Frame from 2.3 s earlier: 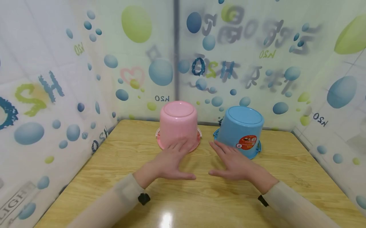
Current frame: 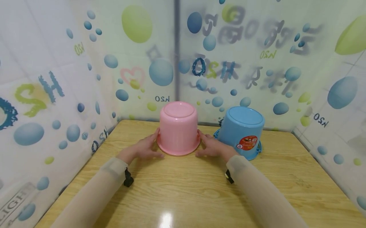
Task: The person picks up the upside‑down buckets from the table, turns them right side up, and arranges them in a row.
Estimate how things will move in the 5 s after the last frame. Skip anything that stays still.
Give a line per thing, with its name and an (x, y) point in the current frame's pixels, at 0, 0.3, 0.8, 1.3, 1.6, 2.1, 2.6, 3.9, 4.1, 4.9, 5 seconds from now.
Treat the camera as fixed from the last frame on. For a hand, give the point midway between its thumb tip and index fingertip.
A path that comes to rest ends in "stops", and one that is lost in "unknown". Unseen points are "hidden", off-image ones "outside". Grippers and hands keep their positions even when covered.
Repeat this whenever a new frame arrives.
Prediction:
pink plastic bucket: (178, 129) (178, 127) (178, 126) (178, 126) (177, 124) (178, 119) (178, 116) (176, 120) (176, 120) (176, 122) (176, 123)
left hand: (159, 140) (158, 138) (158, 136) (158, 135) (156, 134) (156, 129) (156, 128) (151, 122) (150, 122) (149, 120) (149, 119)
right hand: (193, 141) (192, 139) (192, 135) (192, 134) (192, 134) (193, 130) (194, 129) (196, 123) (196, 123) (196, 121) (196, 120)

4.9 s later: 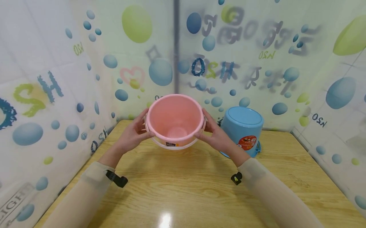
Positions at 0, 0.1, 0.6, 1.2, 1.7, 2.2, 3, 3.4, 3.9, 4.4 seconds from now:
pink plastic bucket: (176, 122) (175, 123) (175, 128) (176, 131) (175, 128) (174, 124) stops
left hand: (149, 120) (148, 119) (149, 119) (151, 119) (152, 117) (152, 113) (151, 111) (151, 110) (159, 110) (183, 125)
right hand: (195, 121) (195, 120) (196, 119) (195, 118) (194, 115) (194, 110) (193, 108) (195, 110) (198, 123) (214, 140)

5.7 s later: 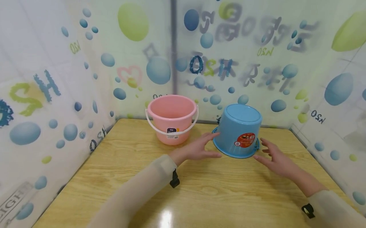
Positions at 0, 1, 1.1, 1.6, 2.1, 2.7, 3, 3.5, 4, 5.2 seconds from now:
blue plastic bucket: (238, 131) (238, 131) (239, 131) (240, 134) (237, 131) (235, 128) (234, 123) (234, 122) (235, 128) (236, 126)
left hand: (218, 144) (218, 138) (219, 138) (218, 141) (214, 137) (213, 134) (212, 130) (211, 127) (209, 123) (208, 120)
right hand: (255, 147) (251, 147) (251, 147) (250, 150) (247, 147) (250, 144) (251, 140) (253, 134) (251, 134) (257, 131)

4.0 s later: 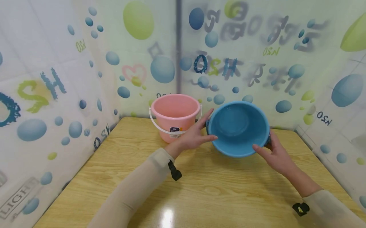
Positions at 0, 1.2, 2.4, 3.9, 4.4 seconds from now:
left hand: (213, 123) (212, 120) (216, 121) (219, 113) (219, 112)
right hand: (256, 135) (261, 132) (265, 130) (264, 122) (264, 120)

